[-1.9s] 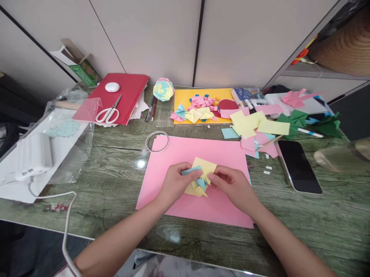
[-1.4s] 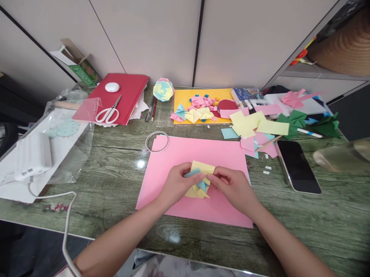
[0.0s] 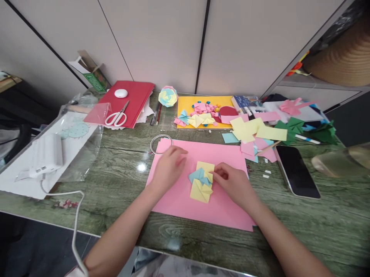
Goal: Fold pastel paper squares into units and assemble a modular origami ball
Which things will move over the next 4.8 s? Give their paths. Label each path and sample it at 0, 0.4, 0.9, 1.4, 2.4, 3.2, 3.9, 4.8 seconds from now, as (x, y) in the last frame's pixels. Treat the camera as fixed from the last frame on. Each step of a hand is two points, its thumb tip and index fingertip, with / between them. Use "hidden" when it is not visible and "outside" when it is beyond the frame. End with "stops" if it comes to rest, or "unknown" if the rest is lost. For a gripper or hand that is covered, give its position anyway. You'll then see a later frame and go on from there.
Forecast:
thin roll of tape: (161, 144) (168, 143) (201, 156) (201, 159) (195, 163) (197, 165) (161, 143) (161, 143)
left hand: (182, 159)/(188, 154) (173, 153)/(174, 153) (202, 174)/(206, 167) (203, 178)/(211, 169) (203, 179)/(208, 173) (204, 184)/(212, 177) (182, 161)/(188, 150) (199, 184)/(204, 183)
right hand: (214, 173)/(216, 175) (221, 169)/(220, 167) (215, 179)/(207, 164) (215, 179)/(210, 172) (218, 177)/(209, 171) (214, 178)/(214, 181) (222, 165)/(222, 155) (215, 180)/(209, 159)

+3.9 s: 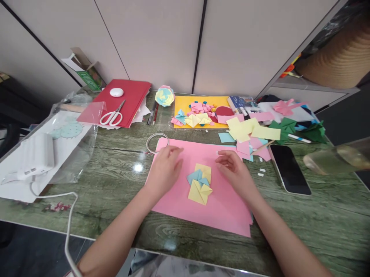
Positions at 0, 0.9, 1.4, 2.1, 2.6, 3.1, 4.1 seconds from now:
yellow and blue origami assembly: (200, 184) (202, 182) (201, 170) (207, 176) stops
small white piece of tape: hidden hidden hidden hidden (219, 177) (208, 177) (208, 180)
left hand: (179, 161)/(184, 150) (196, 184)/(200, 182) (203, 179)/(194, 156) (203, 180)/(211, 172) (200, 177)/(205, 175) (200, 178)/(206, 177) (201, 178)/(205, 179)
right hand: (218, 165)/(218, 155) (212, 179)/(206, 158) (212, 175)/(221, 151) (213, 179)/(223, 153) (227, 183)/(223, 181) (216, 180)/(209, 179) (212, 179)/(207, 180)

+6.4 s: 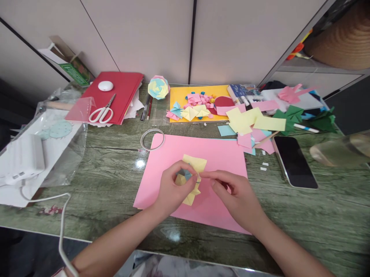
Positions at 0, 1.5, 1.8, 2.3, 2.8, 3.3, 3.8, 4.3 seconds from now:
yellow and blue origami assembly: (191, 178) (188, 174) (189, 177) (193, 176) (199, 180) (200, 180) (202, 187) (200, 181)
left hand: (195, 177)/(194, 177) (196, 175)/(183, 162) (196, 176)/(183, 162) (195, 172)/(194, 168) (202, 178)/(200, 172) (201, 178)/(193, 152) (201, 182)/(208, 179) (199, 179)/(198, 178)
right hand: (212, 182)/(199, 177) (208, 185)/(197, 177) (213, 176)/(209, 163) (204, 175)/(207, 182) (206, 173)/(215, 185) (207, 175)/(218, 187) (207, 178)/(220, 189) (209, 178)/(211, 185)

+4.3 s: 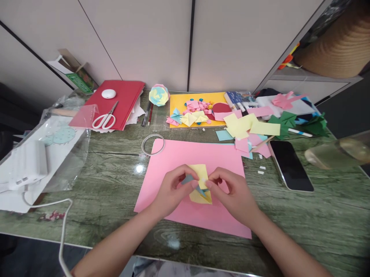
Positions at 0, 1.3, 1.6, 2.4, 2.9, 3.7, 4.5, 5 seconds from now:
left hand: (199, 182)/(197, 181) (200, 186)/(205, 178) (201, 187)/(205, 179) (201, 189)/(206, 180) (200, 189)/(205, 180) (200, 191)/(207, 183) stops
right hand: (208, 182)/(210, 188) (208, 183)/(203, 182) (208, 185)/(206, 185) (208, 187)/(206, 186) (208, 186)/(204, 185) (207, 187)/(205, 188) (207, 189)/(207, 190) (209, 187)/(204, 185)

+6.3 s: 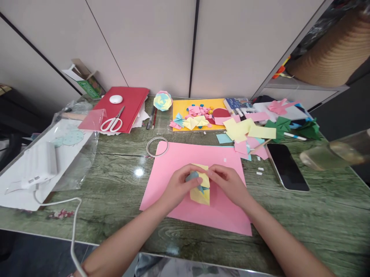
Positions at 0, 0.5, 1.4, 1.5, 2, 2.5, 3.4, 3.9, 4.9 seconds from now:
yellow and blue origami assembly: (200, 185) (202, 185) (187, 186) (187, 187) (185, 183) (198, 187) (202, 179) stops
blue folded paper unit: (179, 121) (179, 121) (179, 121) (179, 121) (179, 121) (206, 155) (211, 170) (210, 175) (208, 173)
left hand: (203, 180)/(204, 174) (204, 180)/(207, 176) (184, 164)/(185, 177) (185, 165)/(186, 177) (182, 162)/(185, 174) (194, 174)/(197, 183) (197, 171)/(202, 178) (203, 179)/(207, 178) (201, 175)/(203, 171)
right hand: (208, 171)/(208, 181) (212, 175)/(213, 183) (198, 153)/(196, 156) (193, 136)/(191, 141) (173, 116)/(173, 111) (213, 165)/(214, 140) (222, 179)/(222, 174) (220, 182)/(218, 179) (218, 178)/(213, 172)

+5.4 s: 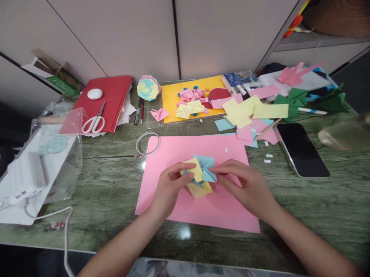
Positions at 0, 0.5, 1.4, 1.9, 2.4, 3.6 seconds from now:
yellow and blue origami assembly: (197, 178) (200, 183) (197, 184) (198, 186) (196, 189) (199, 193)
left hand: (194, 175)/(195, 168) (198, 177)/(200, 170) (198, 179)/(201, 170) (200, 179)/(202, 169) (196, 175)/(197, 174) (197, 180)/(205, 174)
right hand: (221, 177)/(210, 172) (219, 173)/(214, 173) (214, 178)/(213, 172) (215, 179)/(216, 179) (214, 181)/(213, 182) (214, 179)/(213, 175)

